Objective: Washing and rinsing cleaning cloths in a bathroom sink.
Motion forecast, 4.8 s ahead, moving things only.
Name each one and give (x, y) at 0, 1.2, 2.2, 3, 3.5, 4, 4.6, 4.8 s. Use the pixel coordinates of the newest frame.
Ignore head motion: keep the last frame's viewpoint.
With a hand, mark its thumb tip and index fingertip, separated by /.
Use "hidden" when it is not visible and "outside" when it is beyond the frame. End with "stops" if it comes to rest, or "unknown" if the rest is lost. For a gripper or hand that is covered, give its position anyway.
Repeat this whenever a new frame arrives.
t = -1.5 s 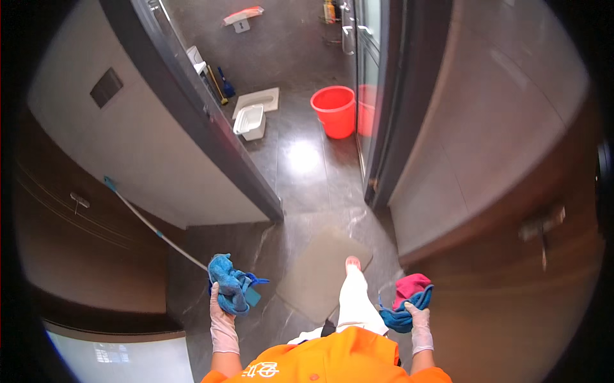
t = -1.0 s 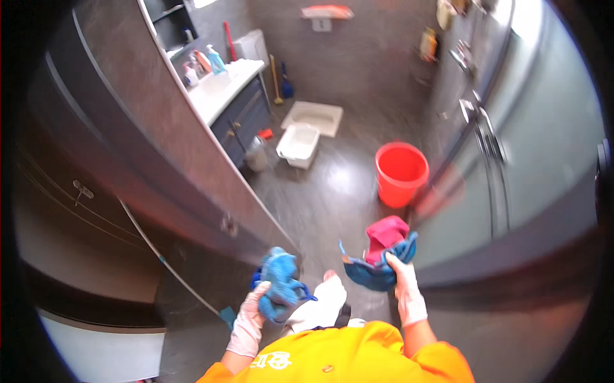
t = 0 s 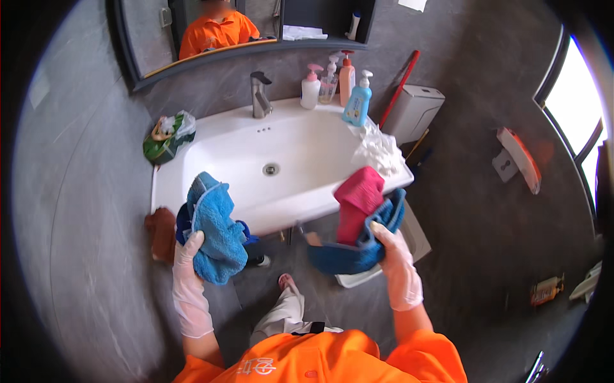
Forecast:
light blue cloth: (216, 230) (275, 136) (275, 136) (259, 150) (207, 185) stops
navy blue cloth: (184, 224) (261, 160) (288, 163) (223, 179) stops
teal blue cloth: (357, 251) (324, 166) (324, 166) (324, 166) (317, 185) (265, 159) (292, 162) (277, 168)
pinkish red cloth: (358, 199) (310, 134) stops
metal faucet handle: (260, 78) (269, 86) (262, 92) stops
left hand: (198, 232)/(204, 210) (274, 89)/(270, 87) (287, 161)/(281, 156) (261, 179)/(248, 154) (248, 199)/(247, 181) (252, 213)/(246, 206) (290, 157)/(284, 150) (275, 159)/(267, 156)
right hand: (373, 225)/(368, 215) (329, 167)/(324, 158) (305, 197)/(299, 176) (262, 145)/(258, 151) (320, 191)/(324, 182) (273, 152)/(272, 157) (298, 156)/(305, 150) (275, 177)/(281, 169)

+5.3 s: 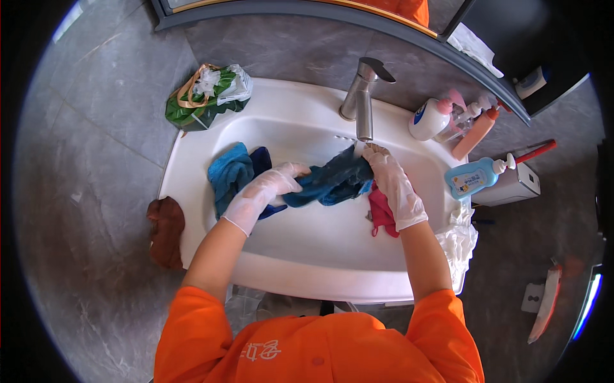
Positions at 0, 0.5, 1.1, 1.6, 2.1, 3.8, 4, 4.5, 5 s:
teal blue cloth: (333, 181) (378, 165) (330, 200) (331, 209) (326, 219) (336, 197) (341, 199) (327, 215) (327, 215)
left hand: (299, 193)/(308, 175) (350, 171)/(346, 163) (337, 227)/(314, 197) (338, 226)/(319, 195) (334, 224)/(317, 202) (335, 224)/(326, 199) (321, 238)/(313, 206) (329, 238)/(314, 202) (331, 229)/(322, 197)
right hand: (359, 149)/(355, 152) (405, 149)/(407, 149) (322, 182)/(332, 171) (322, 200)/(329, 197) (322, 203)/(331, 195) (333, 174)/(340, 177) (357, 180)/(356, 178) (320, 204)/(325, 200) (323, 201)/(327, 198)

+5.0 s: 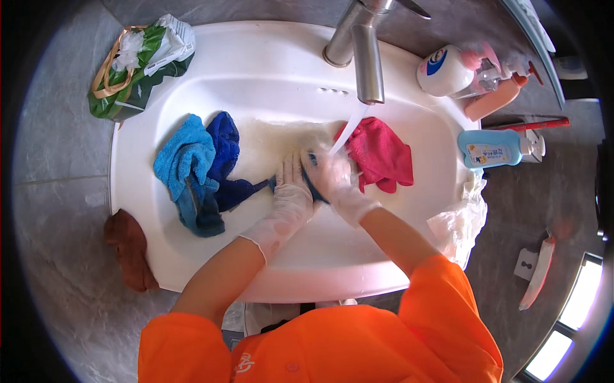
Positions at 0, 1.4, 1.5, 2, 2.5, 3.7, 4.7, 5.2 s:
teal blue cloth: (310, 178) (309, 171) (306, 171) (311, 170) (303, 197) (314, 178) (343, 148) (303, 171)
left hand: (316, 194)/(302, 156) (369, 236)/(364, 226) (373, 242)/(369, 234) (324, 215)/(312, 202) (300, 239)/(284, 189) (323, 199)/(304, 169) (313, 128)/(300, 119) (294, 135)/(296, 133)
right hand: (303, 165)/(308, 159) (329, 140)/(336, 131) (323, 149)/(330, 135) (313, 134)/(322, 115) (315, 157)/(323, 138) (309, 152)/(313, 147) (379, 130)/(373, 117) (342, 160)/(331, 139)

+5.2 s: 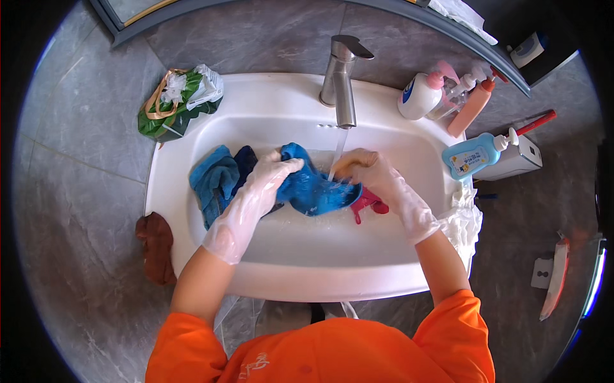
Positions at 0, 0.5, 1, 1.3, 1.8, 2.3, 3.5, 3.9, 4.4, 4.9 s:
teal blue cloth: (315, 187) (332, 147) (315, 197) (325, 196) (318, 193) (328, 196) (332, 178) (324, 201) (319, 199) (321, 216)
pinkish red cloth: (369, 202) (389, 215) (394, 197) stops
left hand: (307, 157)/(309, 157) (337, 138)/(339, 134) (301, 225)/(286, 177) (333, 226)/(311, 192) (328, 227)/(324, 209) (327, 233)/(305, 184) (322, 221)/(308, 179) (326, 224)/(300, 192) (327, 220)/(312, 208) (317, 243)/(296, 192)
right hand: (346, 179)/(337, 164) (393, 214)/(394, 211) (329, 192)/(339, 156) (320, 195)/(327, 181) (313, 198)/(320, 191) (344, 167)/(363, 152) (337, 164)/(343, 148) (317, 183)/(328, 173) (304, 197)/(308, 195) (332, 198)/(342, 162)

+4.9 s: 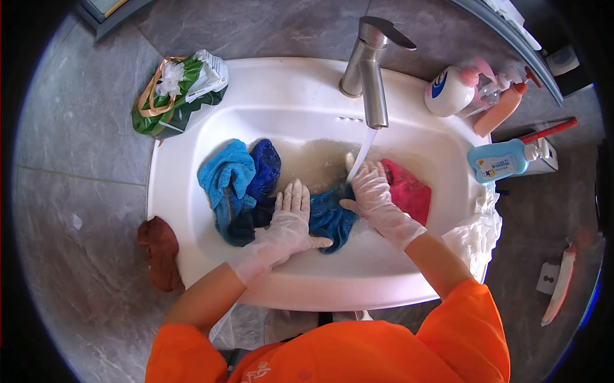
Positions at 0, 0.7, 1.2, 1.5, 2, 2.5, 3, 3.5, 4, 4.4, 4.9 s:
teal blue cloth: (332, 214) (340, 190) (353, 197) (356, 192) (341, 204) (313, 192) (357, 169) (336, 187) (329, 195) (355, 185) (332, 193)
left hand: (328, 245)/(305, 189) (342, 218)/(316, 188) (326, 182)/(340, 169) (332, 176)/(340, 170) (337, 200)/(329, 189) (307, 185)/(299, 191) (321, 202)/(323, 181) (345, 230)/(320, 188) (337, 216)/(329, 201) (348, 222)/(323, 199) (333, 227)/(322, 199)
right hand: (344, 194)/(355, 155) (344, 170)/(360, 146) (378, 232)/(387, 225) (395, 231)/(401, 224) (346, 202)/(357, 205) (315, 205)/(327, 194) (393, 143)/(388, 141) (340, 180)/(351, 163) (320, 209)/(331, 201) (371, 144)/(371, 148) (324, 187)/(336, 177)

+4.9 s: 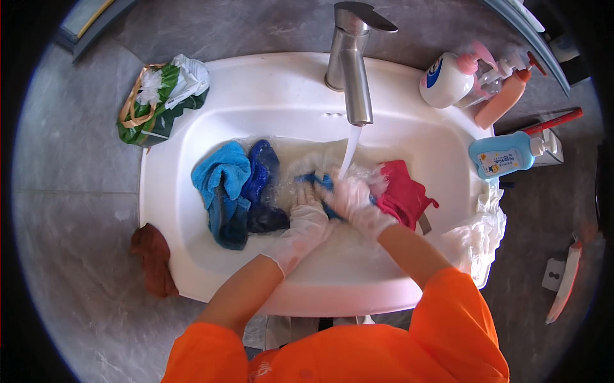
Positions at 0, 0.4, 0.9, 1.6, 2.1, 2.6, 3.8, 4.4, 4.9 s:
teal blue cloth: (324, 191) (316, 164) (319, 157) (320, 158) (319, 159) (310, 161) (317, 160) (348, 156) (346, 158)
left hand: (328, 226)/(316, 198) (265, 158)/(314, 159) (313, 146)/(337, 153) (266, 155)/(311, 149) (308, 134)/(335, 138) (293, 141)/(317, 131) (298, 107)/(321, 115) (289, 140)/(299, 134) (331, 149)/(352, 146)
right hand: (315, 187)/(327, 176) (338, 135)/(327, 135) (306, 178)/(325, 164) (329, 129)/(322, 132) (320, 166)/(324, 148) (306, 159)/(317, 145) (330, 154)/(338, 126) (385, 131)/(374, 135) (327, 176)/(345, 159)

